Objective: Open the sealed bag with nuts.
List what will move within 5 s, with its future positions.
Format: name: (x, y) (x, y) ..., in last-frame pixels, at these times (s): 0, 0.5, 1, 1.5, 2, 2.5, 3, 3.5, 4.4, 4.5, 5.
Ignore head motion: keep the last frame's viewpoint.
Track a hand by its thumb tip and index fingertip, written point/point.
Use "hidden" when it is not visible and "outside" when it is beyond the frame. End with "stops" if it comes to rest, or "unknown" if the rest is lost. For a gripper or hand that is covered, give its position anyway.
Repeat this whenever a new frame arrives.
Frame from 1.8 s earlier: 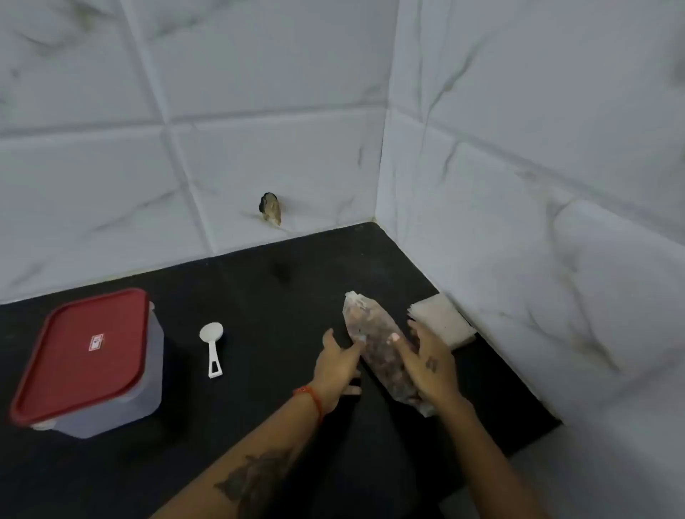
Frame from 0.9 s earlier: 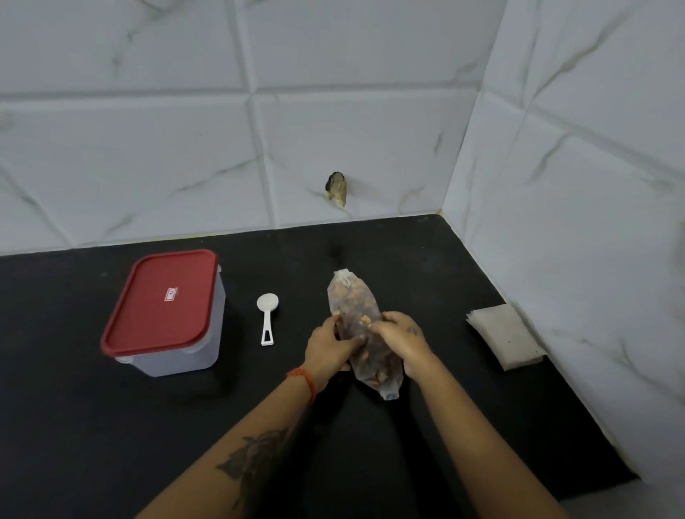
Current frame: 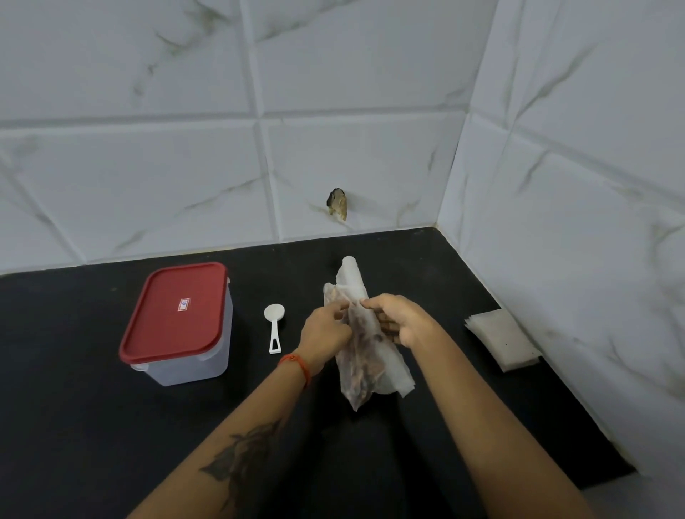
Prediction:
clear zip bag of mixed nuts: (363, 338) (356, 335) (351, 330) (348, 326) (341, 320) (337, 313) (341, 313) (340, 315) (336, 320) stops
left hand: (347, 326)/(353, 306) (350, 306)/(346, 287) (353, 272)/(355, 263) (355, 241)/(353, 252) (344, 259)/(357, 255) (322, 223)/(325, 228) (328, 213)/(321, 204) (319, 242)/(321, 240) (337, 230)/(343, 244) (337, 225)/(347, 240) (329, 252)/(333, 264)
right hand: (362, 306)/(363, 312) (357, 281)/(357, 292) (362, 243)/(350, 273) (367, 207)/(350, 243) (344, 237)/(342, 242) (351, 255)/(340, 254) (355, 230)/(341, 236) (335, 222)/(338, 220) (343, 222)/(342, 229) (349, 222)/(343, 223) (352, 227)/(374, 240)

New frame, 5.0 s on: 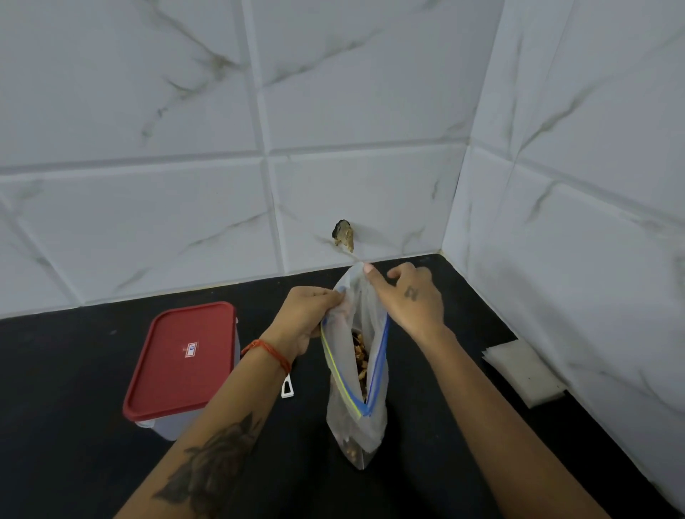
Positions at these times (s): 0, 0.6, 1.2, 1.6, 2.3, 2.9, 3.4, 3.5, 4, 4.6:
clear zip bag of mixed nuts: (356, 364) (369, 370) (363, 372) (367, 366) (371, 361) (360, 358) (367, 363) stops
left hand: (345, 290)/(350, 302) (358, 329)/(366, 332) (371, 358)/(367, 362) (346, 380)/(359, 349) (346, 371)/(361, 356) (331, 366)/(306, 358) (345, 366)/(352, 365) (343, 362)/(350, 364) (353, 388)/(363, 379) (342, 348)/(354, 356)
right hand: (368, 263)/(389, 275) (382, 310)/(367, 314) (372, 358)/(368, 359) (405, 365)/(405, 352) (407, 356)/(389, 358) (412, 379)/(414, 362) (398, 370)/(392, 366) (403, 366)/(399, 365) (393, 386)/(382, 377) (397, 348)/(386, 361)

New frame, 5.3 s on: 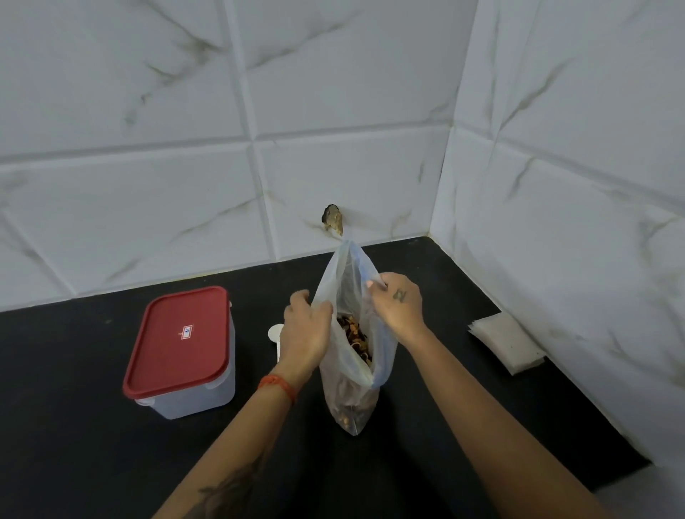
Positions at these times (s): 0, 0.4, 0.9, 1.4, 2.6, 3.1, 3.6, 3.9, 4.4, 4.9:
clear zip bag of mixed nuts: (352, 338) (357, 344) (354, 348) (354, 347) (358, 349) (360, 353) (358, 353) (355, 356) (352, 346) (353, 357)
left hand: (324, 302)/(309, 290) (327, 281)/(333, 291) (326, 279)/(325, 285) (346, 257)/(342, 262) (342, 267)/(328, 252) (338, 286)/(345, 286) (331, 315)/(336, 310) (333, 327)/(341, 328) (340, 345)/(351, 334) (348, 360)/(337, 367)
right hand: (372, 278)/(377, 298) (368, 291)/(357, 293) (358, 269)/(355, 287) (354, 263)/(354, 258) (349, 256)/(351, 259) (353, 267)/(357, 280) (368, 312)/(359, 308) (372, 307)/(368, 320) (377, 352)/(365, 341) (370, 393)/(362, 380)

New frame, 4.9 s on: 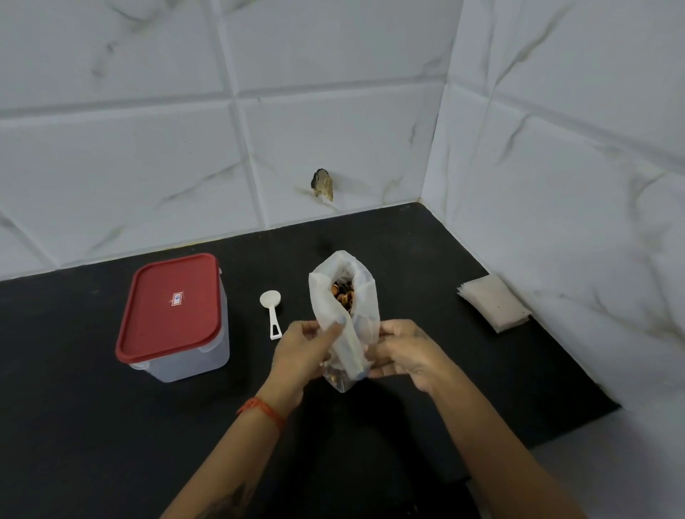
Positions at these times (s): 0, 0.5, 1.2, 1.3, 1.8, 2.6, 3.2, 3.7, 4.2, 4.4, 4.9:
clear zip bag of mixed nuts: (345, 318) (349, 317) (348, 314) (350, 313) (356, 314) (355, 314) (358, 321) (353, 322) (359, 323) (358, 325) (357, 329)
left hand: (340, 320)/(329, 328) (333, 354)/(342, 332) (330, 340)/(326, 334) (330, 336)/(332, 329) (337, 348)/(346, 342) (327, 314)/(333, 318) (332, 290)/(328, 292) (319, 295)/(326, 295) (339, 266)/(333, 263) (331, 264)/(334, 278) (326, 276)/(326, 279)
right hand: (361, 351)/(354, 339) (372, 337)/(360, 335) (375, 328)/(378, 323) (377, 329)/(374, 325) (381, 339)/(376, 334) (389, 316)/(381, 313) (369, 288)/(377, 275) (345, 318)/(355, 296) (370, 277)/(367, 276) (372, 282)/(364, 275) (346, 268)/(350, 280)

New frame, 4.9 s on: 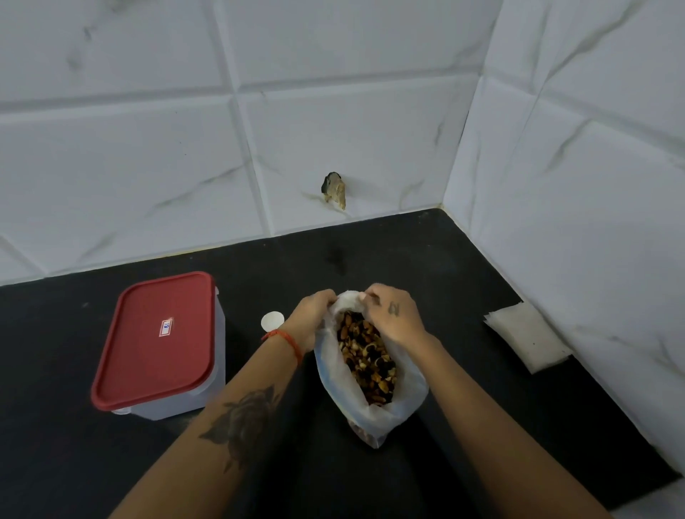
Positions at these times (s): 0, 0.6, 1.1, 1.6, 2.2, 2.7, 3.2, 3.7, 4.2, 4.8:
left hand: (336, 301)/(336, 308) (350, 294)/(356, 294) (336, 311)/(336, 321) (340, 335)/(327, 343) (337, 352)/(328, 359) (353, 392)/(362, 382) (349, 378)/(341, 385) (347, 395)/(357, 389) (340, 350)/(339, 360) (339, 317)/(337, 310)
right hand: (359, 293)/(363, 306) (372, 280)/(371, 298) (381, 298)/(379, 299) (391, 337)/(407, 352) (413, 350)/(411, 358) (396, 402)/(396, 382) (397, 402)/(397, 394) (409, 409)/(400, 393) (400, 347)/(397, 358) (400, 309)/(402, 321)

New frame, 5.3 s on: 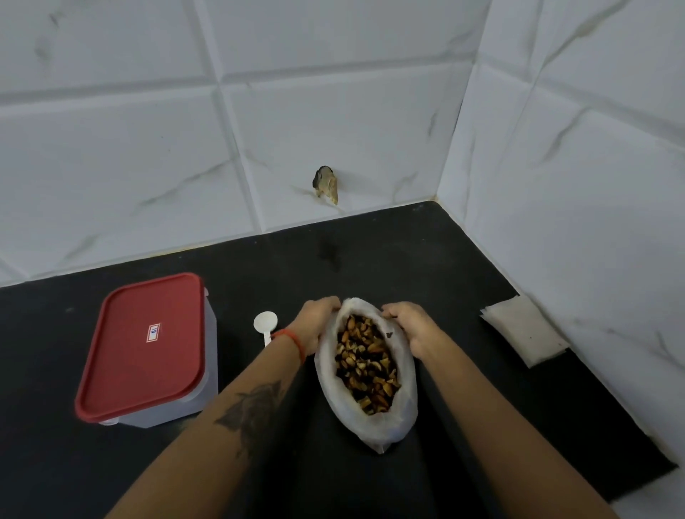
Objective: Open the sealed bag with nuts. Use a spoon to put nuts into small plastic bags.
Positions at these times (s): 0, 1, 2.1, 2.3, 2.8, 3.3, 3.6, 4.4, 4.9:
clear zip bag of mixed nuts: (366, 370) (366, 372) (366, 372) (376, 374) (452, 354) (465, 351) stops
stack of small plastic bags: (524, 331) (524, 331) (524, 331) (524, 331) (524, 331) (524, 331) (524, 331) (521, 323) (537, 308)
left hand: (341, 309)/(344, 317) (345, 287)/(334, 295) (349, 380)/(322, 353) (355, 388)/(338, 356) (451, 375)/(421, 342) (474, 373)/(426, 339) (476, 380)/(431, 343) (541, 348)/(521, 323) (541, 314)/(520, 291)
right hand: (381, 317)/(376, 320) (364, 289)/(369, 289) (396, 373)/(402, 346) (407, 381)/(413, 351) (491, 358)/(482, 331) (505, 351)/(501, 327) (507, 352)/(500, 330) (543, 335)/(542, 315) (554, 314)/(557, 291)

